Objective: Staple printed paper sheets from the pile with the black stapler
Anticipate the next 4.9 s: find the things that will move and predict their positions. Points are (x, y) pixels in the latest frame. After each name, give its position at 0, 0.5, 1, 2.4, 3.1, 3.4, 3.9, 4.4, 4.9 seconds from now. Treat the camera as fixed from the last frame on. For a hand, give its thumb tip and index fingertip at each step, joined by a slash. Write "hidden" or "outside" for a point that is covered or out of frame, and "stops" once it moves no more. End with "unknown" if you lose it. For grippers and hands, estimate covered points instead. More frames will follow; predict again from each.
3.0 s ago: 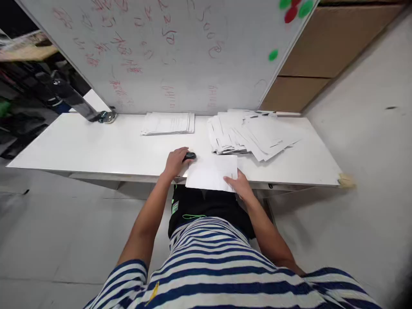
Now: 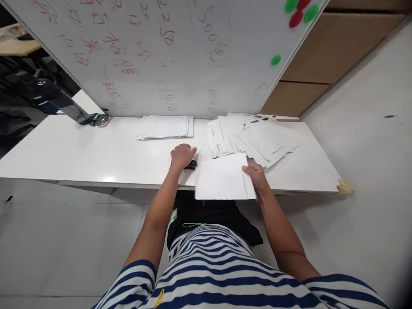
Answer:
white sheets with faint print: (224, 178) (163, 109) (166, 127) stops
sheets printed with a thin-bordered form: hidden hidden hidden (265, 137) (218, 160) (218, 163) (221, 171) (313, 163) (279, 168)
blank white sheet: hidden hidden hidden hidden (214, 152) (215, 155) (220, 157) (244, 122) (255, 130)
left hand: (195, 148)/(191, 149) (168, 155)/(169, 156) (171, 152)/(170, 152) (169, 151)/(169, 151) (193, 164)/(186, 159) (187, 162)/(181, 168) (189, 159)/(192, 158) (219, 119)/(219, 125) (248, 150)/(240, 136)
right hand: (245, 165)/(247, 170) (172, 96)/(175, 107) unknown

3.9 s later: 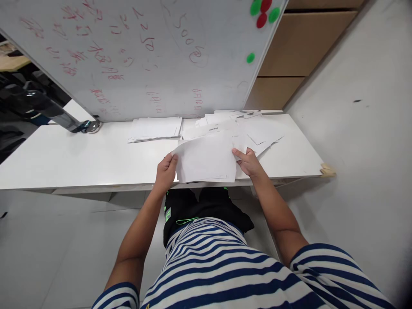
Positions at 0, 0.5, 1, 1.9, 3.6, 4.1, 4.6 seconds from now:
sheets printed with a thin-bordered form: (209, 165) (295, 150) (262, 157) (205, 156) (211, 152) (217, 152) (215, 153)
blank white sheet: (206, 151) (227, 117) (237, 124) (237, 124) hidden hidden hidden
left hand: (177, 155)/(180, 154) (204, 116)/(205, 122) (232, 142)/(225, 131) (189, 165)/(184, 163) unknown
right hand: (233, 148)/(231, 145) (300, 157)/(301, 154) (286, 159)/(283, 156) (222, 156)/(221, 150) (228, 159)/(226, 156) stops

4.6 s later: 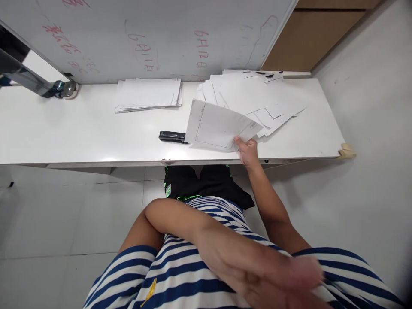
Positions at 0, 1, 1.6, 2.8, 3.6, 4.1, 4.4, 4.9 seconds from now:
sheets printed with a thin-bordered form: (219, 127) (208, 152) (198, 158) (201, 159) (220, 142) (153, 83) (146, 92) (146, 92)
left hand: (304, 260)/outside (182, 138)/(181, 131) (181, 112)/(180, 116) (166, 116)/(173, 122) (167, 118)/(173, 130) unknown
right hand: (234, 135)/(233, 130) (223, 155)/(221, 154) (215, 158)/(211, 158) (219, 158)/(217, 165) (240, 140)/(244, 149) (169, 79)/(172, 86) (174, 96)/(179, 81) (234, 111)/(240, 102)

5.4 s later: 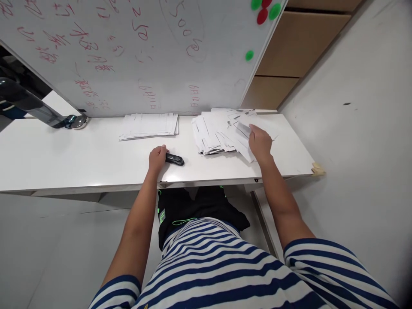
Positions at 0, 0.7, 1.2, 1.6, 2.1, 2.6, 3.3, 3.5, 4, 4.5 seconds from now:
bordered sheet with black smudged edge: hidden (248, 128) (235, 130) (213, 133) (215, 139) (209, 165) (172, 158) (182, 158) (197, 174) (194, 173)
plain white sheet: hidden hidden hidden (219, 134) (228, 142) (240, 151) (260, 122) (250, 133) (254, 134) (254, 134)
white sheets printed with a table: hidden hidden hidden hidden hidden hidden (192, 181) (195, 198) (195, 202) (224, 162)
left hand: (164, 146)/(168, 153) (164, 145)/(168, 153) (164, 145)/(167, 152) (204, 154)/(202, 152) (209, 158)/(205, 166) (194, 167)/(192, 167) (147, 174)/(143, 172) (153, 173)/(150, 171) (170, 180)/(168, 181) (172, 174)/(169, 175)
right hand: (253, 131)/(249, 125) (243, 140)/(241, 139) (235, 143)/(232, 143) (211, 160)/(208, 161) (208, 170)/(205, 170) (253, 144)/(249, 141) (259, 129)/(256, 123) (243, 145)/(239, 140) (237, 188)/(236, 177) (246, 164)/(244, 162)

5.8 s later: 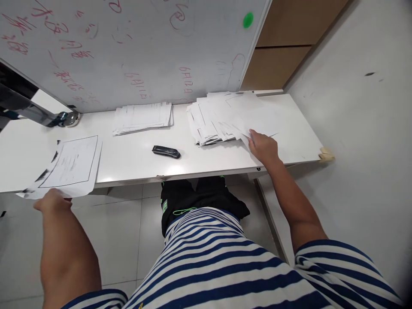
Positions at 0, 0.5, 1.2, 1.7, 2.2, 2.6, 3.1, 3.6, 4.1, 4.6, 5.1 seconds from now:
white sheets printed with a table: (252, 122) (245, 117) (248, 114) (250, 115) (248, 117) (225, 121) (208, 144) (209, 150) (200, 152) (200, 149) (210, 160)
right hand: (251, 140)/(250, 131) (242, 130)/(251, 118) (243, 132)/(247, 121) (247, 133)/(245, 133) (242, 131)/(240, 132) (252, 136)/(245, 138) (233, 153)/(224, 147) (233, 155)/(231, 148) (218, 156)/(219, 148) (211, 159)/(213, 155) (221, 164)/(224, 159)

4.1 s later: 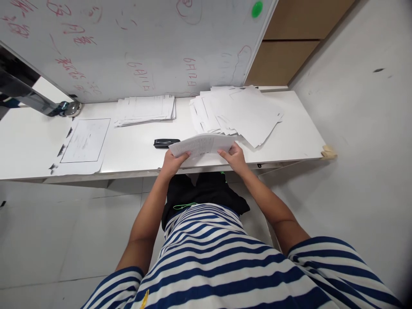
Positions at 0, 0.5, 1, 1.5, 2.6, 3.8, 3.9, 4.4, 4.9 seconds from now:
black stapler: (166, 143) (166, 143) (171, 144) (170, 146) (177, 147) (170, 150) stops
white sheets printed with a table: (203, 145) (202, 142) (212, 154) (204, 158) (197, 161) (215, 135) (213, 134) (181, 117) (138, 113)
left hand: (190, 153)/(185, 148) (191, 151)/(188, 148) (175, 148)/(171, 136) (173, 149)/(171, 142) (179, 129)/(175, 128) (178, 152)/(172, 141) (178, 153)/(172, 141) (178, 150)/(171, 143) (178, 150)/(170, 146)
right hand: (220, 149)/(221, 141) (213, 152)/(215, 149) (223, 158)/(225, 153) (216, 163)/(217, 158) (212, 160)/(210, 159) (236, 132)/(234, 132) (231, 135)/(229, 134) (198, 116)/(198, 115) (148, 106)/(155, 92)

